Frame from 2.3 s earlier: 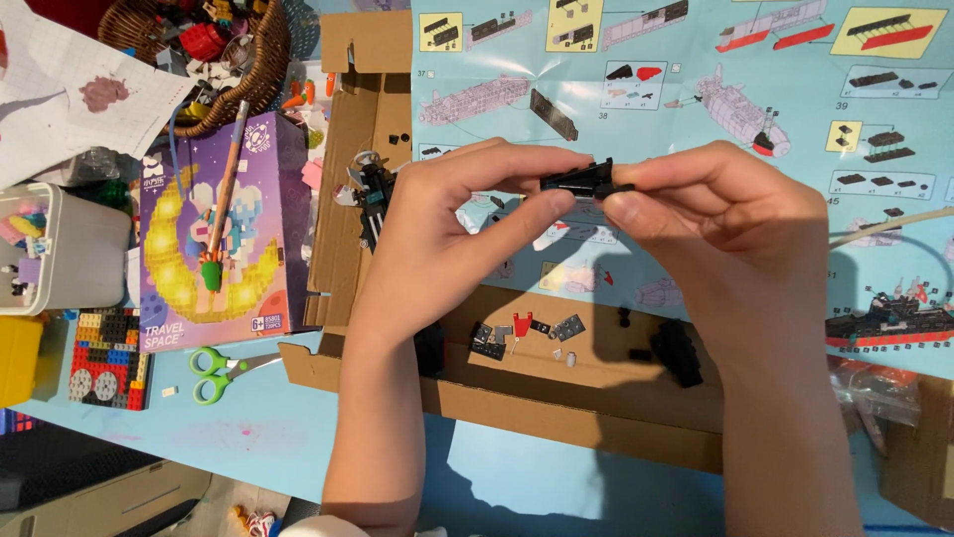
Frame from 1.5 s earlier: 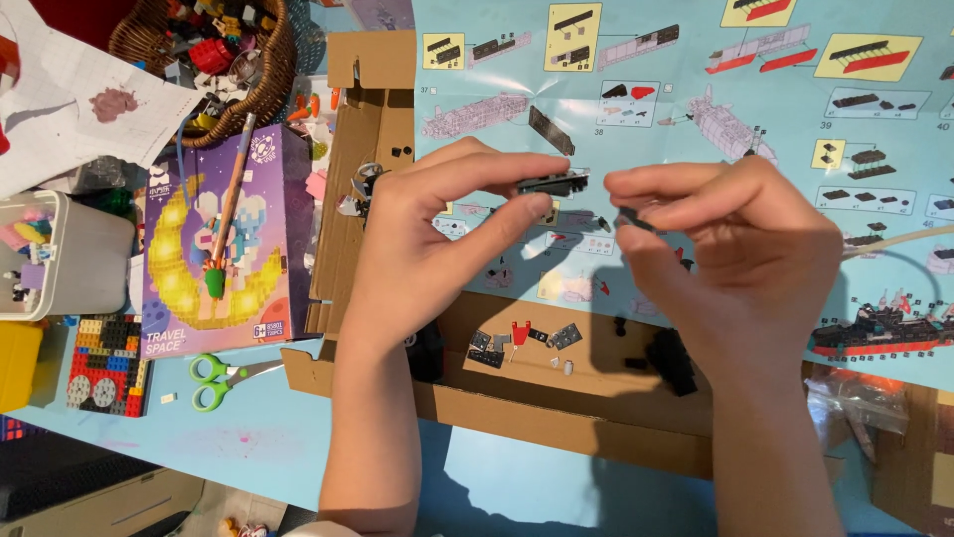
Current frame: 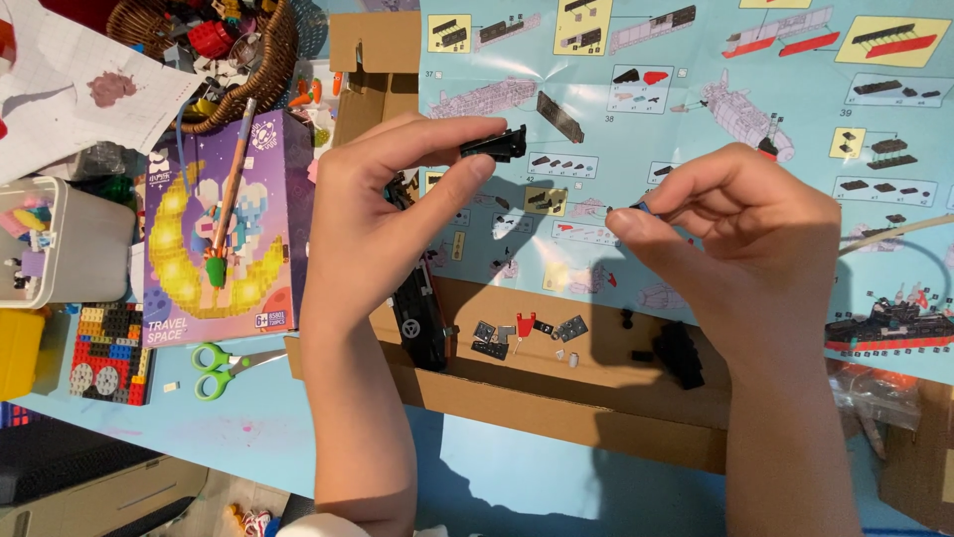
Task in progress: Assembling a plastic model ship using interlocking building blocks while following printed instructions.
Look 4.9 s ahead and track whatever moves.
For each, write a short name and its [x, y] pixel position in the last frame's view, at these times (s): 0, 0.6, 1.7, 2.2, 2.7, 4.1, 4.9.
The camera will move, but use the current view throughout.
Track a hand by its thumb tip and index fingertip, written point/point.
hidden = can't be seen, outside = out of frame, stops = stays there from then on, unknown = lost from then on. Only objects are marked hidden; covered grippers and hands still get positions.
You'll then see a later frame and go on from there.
slim black brick assembly with teal tip: [495, 145] [399, 121] [293, 115] [299, 113] [304, 115] [352, 118] [387, 124]
thin black plate piece: [639, 207] hidden hidden hidden hidden [742, 161] [707, 173]
left hand: [485, 157]/[497, 130] [390, 138]/[397, 107] [286, 131]/[289, 101] [292, 131]/[295, 99] [298, 132]/[302, 98] [344, 134]/[350, 106] [380, 137]/[388, 109]
right hand: [620, 214]/[652, 211] [707, 164]/[747, 169] [855, 129]/[845, 123] [862, 120]/[852, 111] unknown

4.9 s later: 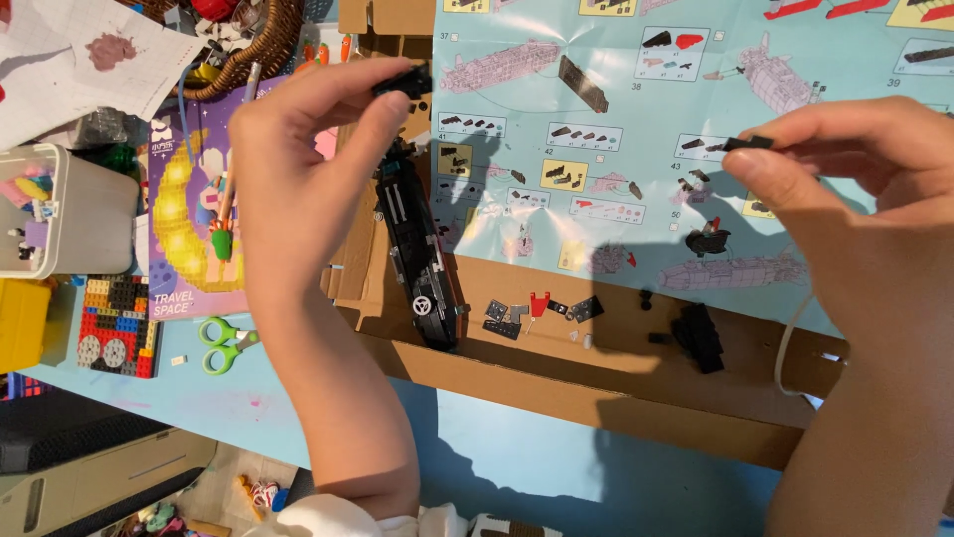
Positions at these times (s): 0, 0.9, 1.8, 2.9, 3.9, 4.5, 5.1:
slim black brick assembly with teal tip: [404, 82] [622, 152] [667, 147] [711, 147] [724, 152] [727, 160] [720, 155]
thin black plate piece: [748, 143] [651, 166] hidden hidden hidden hidden hidden
left hand: [396, 96]/[404, 66] [609, 161]/[635, 136] [645, 156]/[679, 128] [684, 167]/[696, 134] [689, 175]/[703, 147] [693, 183]/[709, 153] [686, 180]/[694, 149]
right hand: [741, 149]/[763, 133] [645, 181]/[670, 158] [690, 161]/[714, 154] [736, 159]/[732, 141] [741, 158]/[728, 165] [740, 167]/[746, 168] [739, 165]/[728, 167]

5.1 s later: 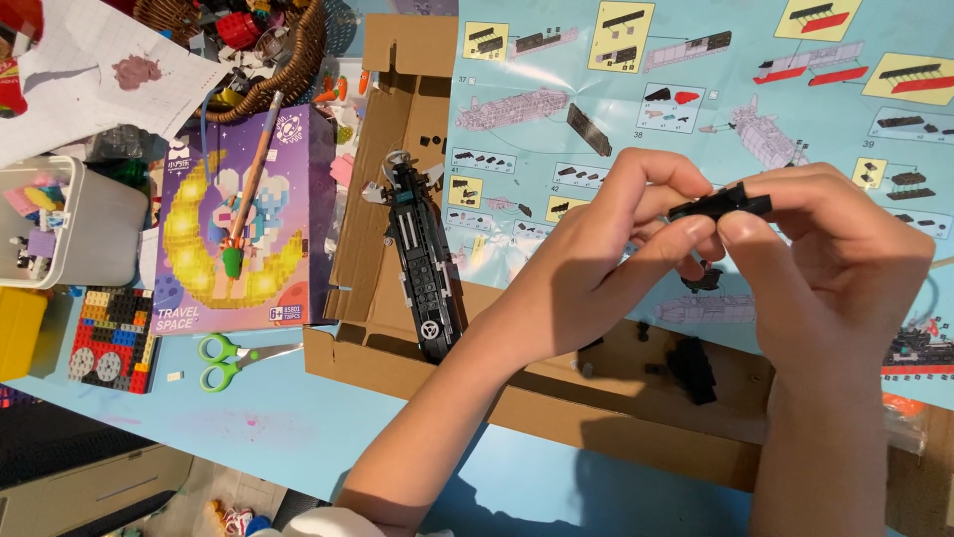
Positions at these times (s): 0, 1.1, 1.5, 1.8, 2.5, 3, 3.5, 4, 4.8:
slim black brick assembly with teal tip: [718, 204] [667, 188] [661, 198] [623, 241] [602, 320] [627, 379] [599, 367] hidden hidden
small black brick: [561, 335] [561, 335] [561, 335] [561, 335] [561, 335] [561, 335] [561, 335] [565, 335] [846, 332]
left hand: [691, 227]/[696, 199] [654, 205]/[667, 175] [647, 210]/[644, 201] [611, 261]/[618, 230] [557, 345]/[567, 311] [474, 328]/[490, 309] [455, 329]/[471, 314] [467, 340]/[482, 325] [663, 340]/[693, 344]
right hand: [734, 213]/[724, 214] [717, 211]/[679, 196] [733, 200]/[678, 227] [712, 233]/[682, 238] [633, 352]/[641, 352] [655, 393]/[653, 404] [621, 366]/[666, 384] [572, 340]/[582, 322] [860, 340]/[840, 342]

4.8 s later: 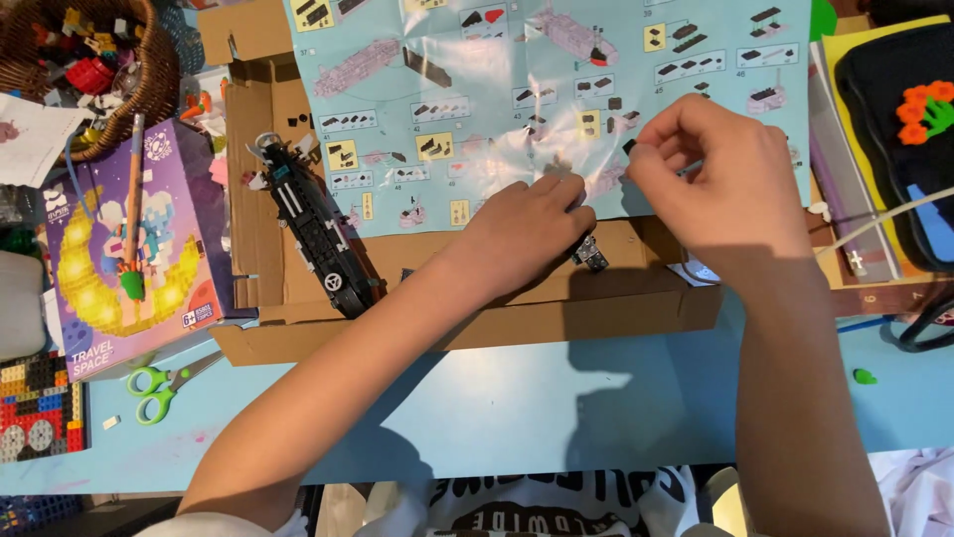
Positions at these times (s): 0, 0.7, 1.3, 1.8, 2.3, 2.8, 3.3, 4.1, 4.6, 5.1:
wide black brick assembly: hidden [474, 135] [485, 198] [487, 198] [492, 188] [354, 153] [320, 149] [364, 184] [383, 210] [433, 246]
small black brick: [630, 146] [573, 95] [571, 143] [585, 139] [536, 153] [546, 143] [554, 133] [518, 203] [506, 212] [500, 201]
left hand: [542, 233]/[566, 227] [493, 162]/[490, 124] [499, 219]/[495, 183] [501, 211]/[497, 187] [500, 198]/[501, 179] [368, 160]/[360, 141] [335, 159]/[333, 150] [378, 207]/[355, 176] [394, 230]/[376, 200] [441, 260]/[424, 229]
right hand: [647, 152]/[641, 163] [576, 108]/[583, 93] [587, 162]/[577, 157] [606, 149]/[590, 147] [557, 162]/[553, 176] [557, 148]/[561, 161] [562, 143]/[566, 139] [524, 217]/[527, 220] [511, 221]/[520, 227] [503, 207]/[518, 206]

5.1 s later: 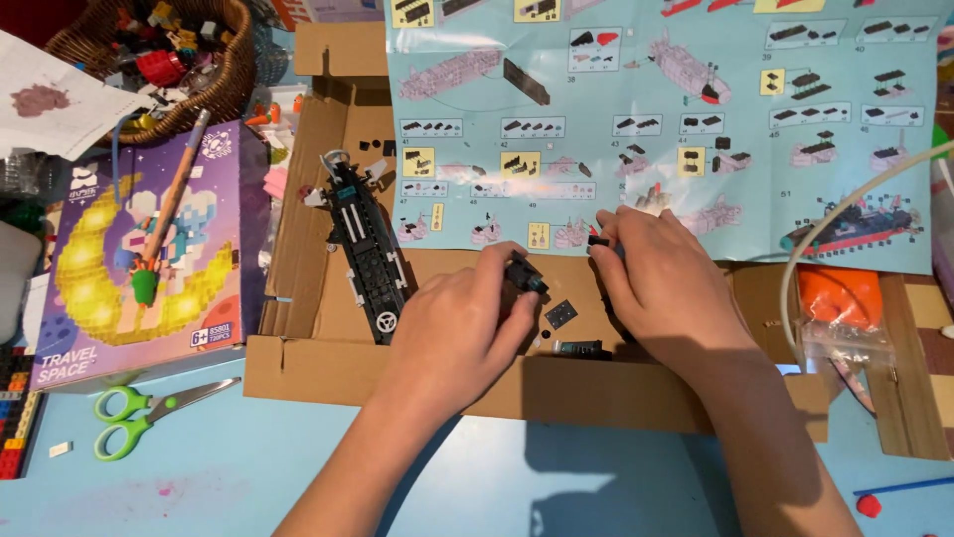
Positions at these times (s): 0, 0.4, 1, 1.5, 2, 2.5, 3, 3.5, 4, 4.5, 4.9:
small black brick: [599, 240] [613, 229] [611, 249] [602, 264] [586, 272] [573, 272] [570, 275] [570, 276] [569, 277] [585, 274] [582, 275]
right hand: [599, 248]/[611, 252] [618, 245]/[619, 232] [615, 257]/[614, 249] [602, 275]/[600, 257] [593, 283]/[585, 265] [583, 282]/[579, 266] [585, 285]/[576, 268] [582, 285]/[575, 271] [579, 285]/[576, 272] [602, 285]/[595, 270] [586, 274]/[584, 263]

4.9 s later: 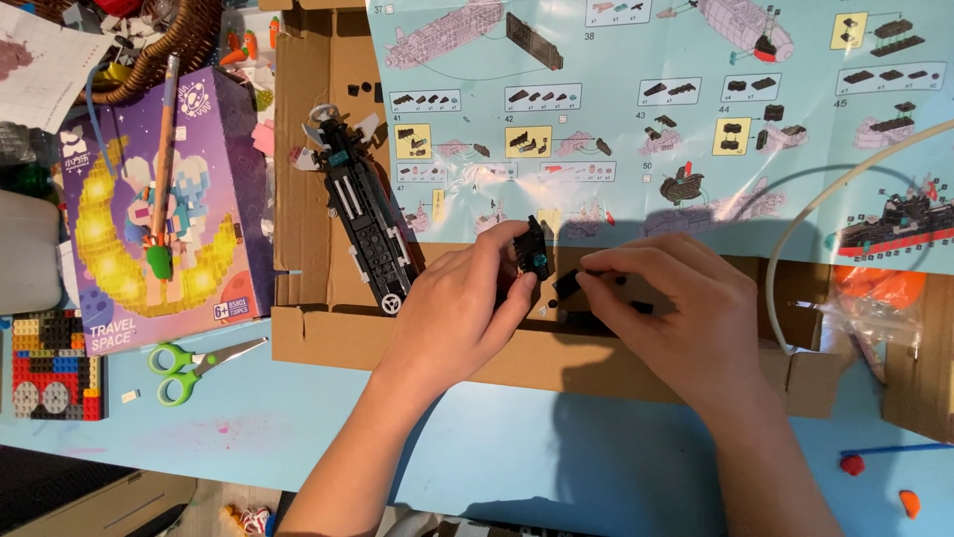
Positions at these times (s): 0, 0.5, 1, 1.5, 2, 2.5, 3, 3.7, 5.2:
small black brick: [587, 273] [591, 269] [589, 274] [574, 276] [559, 287] [562, 287] hidden hidden hidden
left hand: [528, 277]/[519, 231] [523, 276]/[517, 226] [522, 276]/[517, 225] [514, 270]/[513, 216] [515, 273]/[522, 216] [517, 279]/[537, 221] [520, 283]/[537, 222] [524, 286]/[537, 218] [533, 302]/[537, 218]
right hand: [592, 269]/[591, 261] [588, 271]/[589, 253] [584, 276]/[597, 265] [592, 277]/[567, 253] [574, 291]/[584, 245] [572, 293]/[581, 248] stops

